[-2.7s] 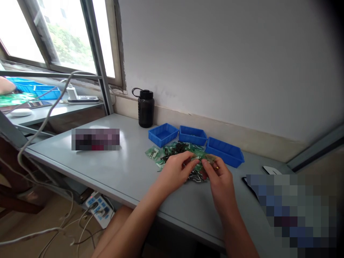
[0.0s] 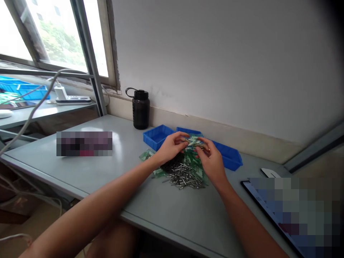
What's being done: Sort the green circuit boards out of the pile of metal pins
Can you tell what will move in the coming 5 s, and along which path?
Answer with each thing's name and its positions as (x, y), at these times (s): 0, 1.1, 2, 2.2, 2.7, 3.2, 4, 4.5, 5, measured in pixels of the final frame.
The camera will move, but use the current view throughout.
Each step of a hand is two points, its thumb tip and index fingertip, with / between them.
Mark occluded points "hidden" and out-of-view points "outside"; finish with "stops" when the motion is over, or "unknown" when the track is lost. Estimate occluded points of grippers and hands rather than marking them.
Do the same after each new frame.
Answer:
left hand: (190, 142)/(191, 138) (191, 147)/(192, 148) (193, 149)/(193, 149) (191, 144)/(190, 144) (192, 147)/(191, 142) (192, 146)/(191, 134) (190, 147)/(192, 141) (189, 148)/(192, 140) (189, 145)/(190, 140)
right hand: (197, 147)/(197, 138) (195, 147)/(197, 141) (196, 146)/(197, 145) (195, 147)/(196, 148) (198, 144)/(195, 146) (198, 145)/(199, 140) (194, 147)/(195, 144) stops

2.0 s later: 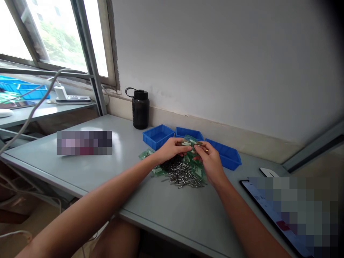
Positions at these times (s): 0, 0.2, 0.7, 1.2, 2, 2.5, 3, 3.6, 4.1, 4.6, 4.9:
left hand: (192, 148)/(192, 148) (190, 143)/(190, 143) (191, 145)/(191, 141) (191, 145)/(191, 133) (189, 146)/(191, 140) (188, 147)/(191, 139) (189, 144)/(189, 139) (190, 142)/(188, 144) (191, 143)/(188, 145) (190, 142)/(188, 143) (191, 144)/(190, 139)

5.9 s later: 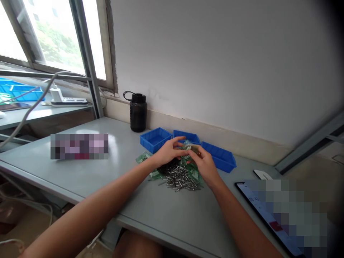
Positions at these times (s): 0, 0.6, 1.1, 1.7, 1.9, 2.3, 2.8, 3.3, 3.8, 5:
small green plastic bag: (191, 148) (187, 132) (186, 139) (186, 139) (186, 139) hidden hidden hidden hidden hidden
small green plastic bag: hidden hidden (189, 154) (190, 150) stops
left hand: (188, 151)/(188, 141) (178, 146)/(181, 144) (174, 166)/(188, 156) (185, 148)/(185, 150) (184, 146)/(183, 151) (183, 142)/(182, 148) (186, 150)/(187, 145) (185, 146)/(186, 147) (185, 145)/(184, 148) (186, 143)/(183, 146)
right hand: (189, 149)/(187, 146) (191, 130)/(193, 122) (191, 158)/(189, 157) (197, 146)/(194, 146) (191, 149)/(191, 144) (191, 151)/(192, 143) (192, 149)/(191, 146) (191, 151)/(190, 146) (187, 154)/(190, 144) (190, 148)/(189, 152)

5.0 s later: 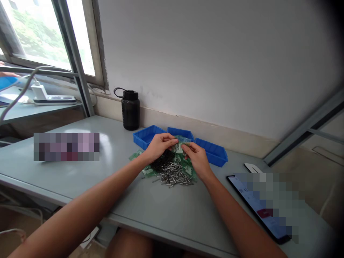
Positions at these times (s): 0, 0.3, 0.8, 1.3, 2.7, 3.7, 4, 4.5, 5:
left hand: (179, 141)/(176, 143) (178, 139)/(175, 145) (177, 140)/(172, 149) (177, 143)/(175, 150) (181, 143)/(185, 145) (179, 143)/(179, 144) (178, 143)/(178, 145) (178, 141)/(178, 144) (178, 141)/(177, 146)

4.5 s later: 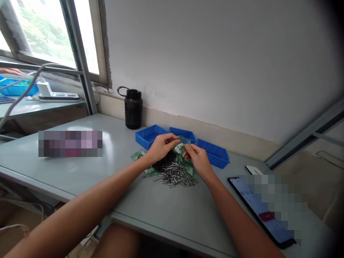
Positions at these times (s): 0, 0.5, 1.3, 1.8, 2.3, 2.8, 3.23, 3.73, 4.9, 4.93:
small green plastic bag: (182, 147) (183, 146) (184, 146) (184, 146) (183, 144) (184, 141) (183, 127) (178, 134) stops
left hand: (180, 140)/(180, 144) (181, 141)/(179, 146) (181, 143)/(178, 149) (181, 144)/(181, 146) (177, 139)/(181, 138) (183, 144)/(184, 147) (171, 140)/(174, 138) (173, 153)/(173, 153) (178, 153)/(180, 149) (179, 153)/(181, 149)
right hand: (186, 145)/(185, 154) (188, 144)/(187, 153) (190, 143)/(187, 148) (190, 143)/(188, 147) (191, 142)/(189, 143) (182, 148)/(181, 143) (185, 128)/(187, 124) (181, 155)/(180, 153) unknown

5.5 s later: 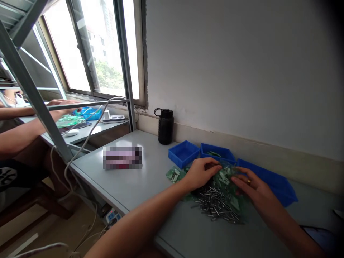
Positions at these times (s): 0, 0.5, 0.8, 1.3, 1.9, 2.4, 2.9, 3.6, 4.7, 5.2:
small green plastic bag: (226, 173) (232, 171) (233, 172) (232, 174) (231, 178) (231, 178) (229, 177) (236, 176) (230, 177) (231, 177)
left hand: (224, 168)/(223, 169) (229, 173)/(229, 167) (230, 174)/(228, 167) (233, 180)/(229, 170) (231, 173)/(222, 176) (230, 172)/(224, 176) (227, 170)/(225, 174) (234, 177)/(230, 165) (227, 172)/(228, 174) (228, 172)/(231, 174)
right hand: (234, 177)/(233, 170) (236, 179)/(234, 172) (234, 177)/(233, 173) (236, 177)/(234, 178) (234, 176)/(234, 177) unknown

